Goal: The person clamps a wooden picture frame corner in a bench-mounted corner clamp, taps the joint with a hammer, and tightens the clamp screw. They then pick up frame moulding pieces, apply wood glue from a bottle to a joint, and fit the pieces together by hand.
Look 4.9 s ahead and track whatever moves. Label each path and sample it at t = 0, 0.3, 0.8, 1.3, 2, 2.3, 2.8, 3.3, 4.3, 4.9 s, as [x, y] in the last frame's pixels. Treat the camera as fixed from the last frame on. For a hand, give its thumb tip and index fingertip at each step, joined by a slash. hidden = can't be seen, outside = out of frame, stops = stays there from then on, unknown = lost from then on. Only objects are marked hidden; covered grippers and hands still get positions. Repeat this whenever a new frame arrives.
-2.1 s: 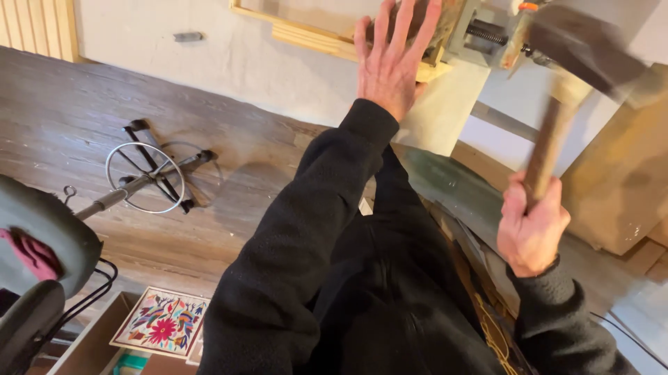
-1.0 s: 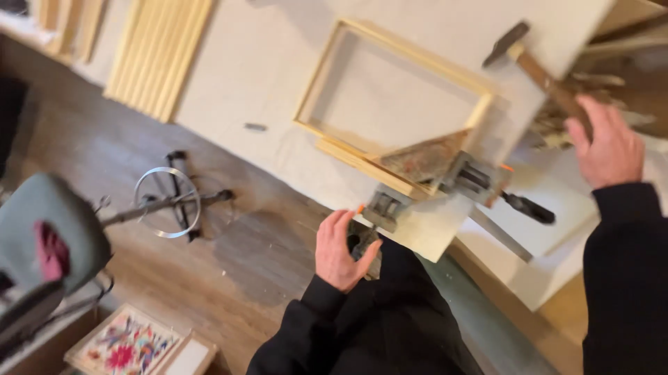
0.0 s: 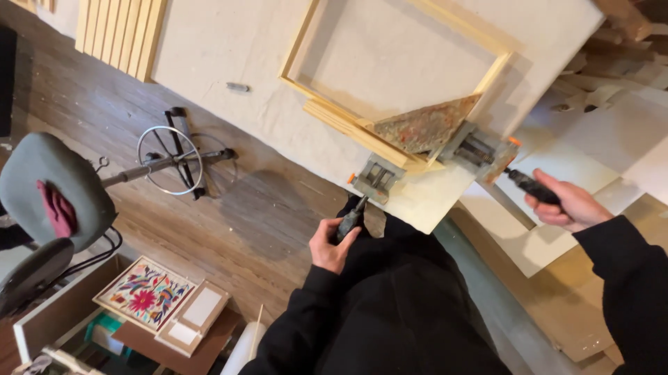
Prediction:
rectangular wooden picture frame: [397, 68] [397, 68] [397, 68] [397, 68] [397, 68] [397, 68] [387, 35] [152, 106] outside outside
rusty triangular plate: [428, 127] [428, 127] [428, 127] [428, 127] [433, 88] [400, 65] [434, 33] stops
metal corner clamp with black screw handles: [430, 161] [433, 161] [438, 156] [442, 138] stops
left hand: [359, 228]/[346, 217] [349, 216]/[364, 235] [357, 229]/[348, 223] [405, 176]/[360, 136] [407, 129]/[397, 65] [378, 103]/[362, 72] [344, 102]/[332, 72] [56, 131]/outside [36, 253]/outside [9, 226]/outside
right hand: [541, 171]/[532, 202] [551, 188]/[549, 186] [571, 183]/[552, 188] [556, 188]/[589, 162] [562, 161]/[580, 149] [525, 85]/[547, 52] outside [380, 34]/[383, 61] [82, 266]/outside [165, 256]/[92, 238]

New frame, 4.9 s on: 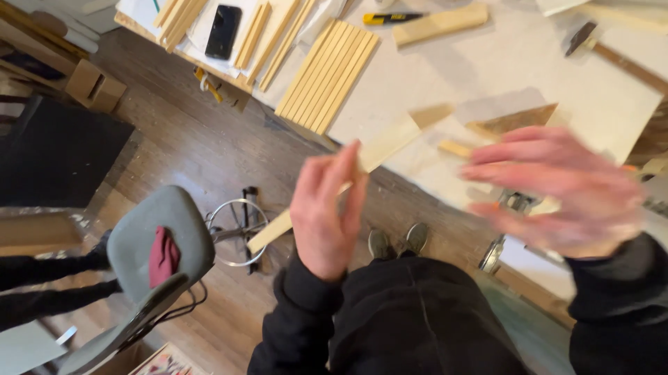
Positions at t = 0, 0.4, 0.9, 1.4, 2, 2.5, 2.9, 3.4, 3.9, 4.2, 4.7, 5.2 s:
rectangular wooden picture frame: [350, 172] [310, 99] [332, 81] [434, 17] outside [464, 27] stops
yellow and black utility knife: [391, 18] [391, 18] [391, 18] [391, 18] [391, 18] [391, 18] [391, 18] [421, 29] [545, 255] [585, 270] [554, 264] [567, 271]
left hand: [357, 173]/[351, 139] [233, 97]/[241, 69] [281, 64]/[285, 41] outside outside outside [411, 102]/[410, 91] [404, 25]/[414, 12] [550, 261]/[534, 254] [540, 226]/[561, 204] [525, 216]/[549, 204] [525, 219]/[546, 209]
right hand: [474, 196]/[485, 162] [578, 190]/[497, 187] [498, 184]/[490, 162] [580, 71]/[571, 52] outside outside [548, 144]/[537, 161] [563, 276]/[550, 276] [557, 252]/[568, 218] [569, 242]/[582, 232] [559, 239]/[568, 229] [561, 244]/[568, 231]

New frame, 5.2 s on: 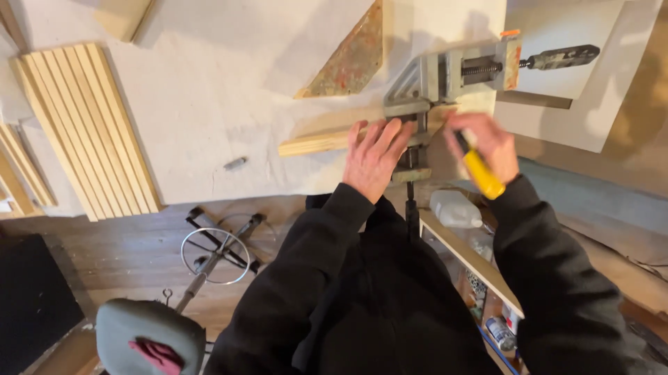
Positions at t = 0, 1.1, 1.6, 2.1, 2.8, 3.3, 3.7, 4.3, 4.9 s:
yellow and black utility knife: [475, 161] [487, 181] [366, 195] [209, 38] outside [119, 5] stops
L-shaped wooden moulding piece: [127, 126] [127, 126] [127, 126] [127, 126] [133, 142] [113, 224] [76, 291] [26, 300] [29, 341]
flat tan sanding block: [123, 17] [123, 17] [123, 17] [123, 17] [123, 17] [123, 17] [123, 17] [123, 17] outside
left hand: [398, 147]/[409, 122] [412, 192]/[405, 154] [216, 234]/[228, 232] [195, 239]/[197, 232] [155, 154]/[128, 146] [137, 229]/[107, 214] [86, 238]/[74, 235] [71, 234]/[30, 223] [67, 250]/[14, 247]
right hand: [452, 143]/[447, 129] [433, 180]/[440, 164] [339, 198]/[343, 184] [224, 56]/[219, 25] [156, 36]/[129, 16] [124, 44]/[124, 45] [150, 67]/[144, 61] [47, 188]/[20, 172] [123, 15]/outside

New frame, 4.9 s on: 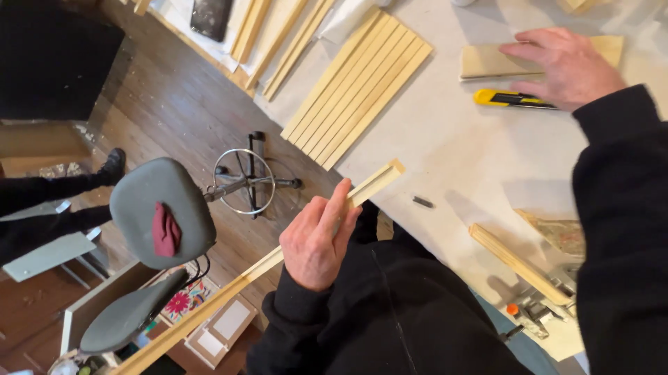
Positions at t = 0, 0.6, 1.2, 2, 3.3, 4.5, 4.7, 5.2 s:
L-shaped wooden moulding piece: [292, 246] [262, 293] [227, 304] [221, 283] [249, 248] [264, 262] [259, 276] [252, 304]
flat tan sanding block: [541, 58] [418, 198] [407, 194] [416, 221] [557, 107] outside stops
left hand: [356, 207]/[345, 178] [347, 223]/[346, 199] [328, 244]/[326, 215] [326, 243]/[322, 207] [331, 225]/[330, 188] [325, 220]/[322, 195] [321, 234]/[317, 210] [305, 254]/[299, 233]
right hand: [512, 85]/[508, 44] [415, 210]/[389, 199] [434, 211]/[391, 195] [464, 220]/[423, 199] [550, 130]/[539, 102] [527, 16]/[454, 16] outside outside

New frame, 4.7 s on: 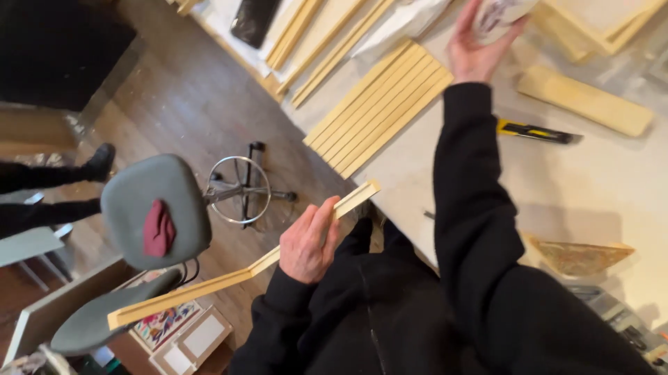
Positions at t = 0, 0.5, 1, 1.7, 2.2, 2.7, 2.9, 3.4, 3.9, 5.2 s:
L-shaped wooden moulding piece: [280, 252] [267, 284] [255, 282] [281, 240] [275, 235] [279, 232] [279, 229] [279, 215] [275, 215] [269, 236]
white glue bottle with brown nozzle: [501, 15] outside outside [592, 144] [626, 198] [539, 190] [593, 184] [663, 193] outside [578, 148]
left hand: [335, 223]/[334, 198] [314, 244]/[311, 223] [305, 245]/[301, 224] [341, 213]/[345, 191] [336, 211]/[341, 188] [336, 207]/[343, 184] [340, 204]/[346, 182] [342, 187]/[347, 162] [338, 194]/[346, 169] [351, 223]/[351, 197]
right hand: [533, 16]/outside [475, 24]/outside [498, 2]/outside [644, 143]/[642, 87] [631, 196]/[616, 178] [529, 195]/[570, 161] [578, 171]/[657, 126] [624, 256]/outside outside [653, 172]/[621, 110]

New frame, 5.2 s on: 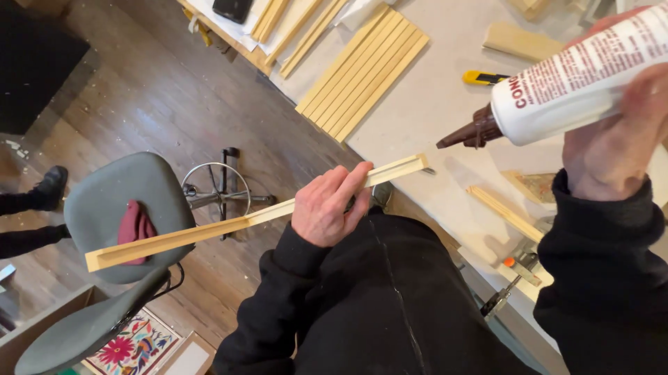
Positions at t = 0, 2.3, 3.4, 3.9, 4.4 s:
L-shaped wooden moulding piece: [287, 207] [361, 195] [364, 193] [363, 190] [300, 213]
white glue bottle with brown nozzle: [579, 83] [396, 125] [388, 122] [394, 94] outside
left hand: [365, 189]/[366, 161] [440, 187]/[438, 178] [448, 191]/[446, 174] [449, 192]/[449, 170] [379, 195]/[378, 175]
right hand: [646, 93]/[608, 51] [439, 116]/[404, 88] [437, 120]/[404, 83] [452, 104]/[424, 67] outside

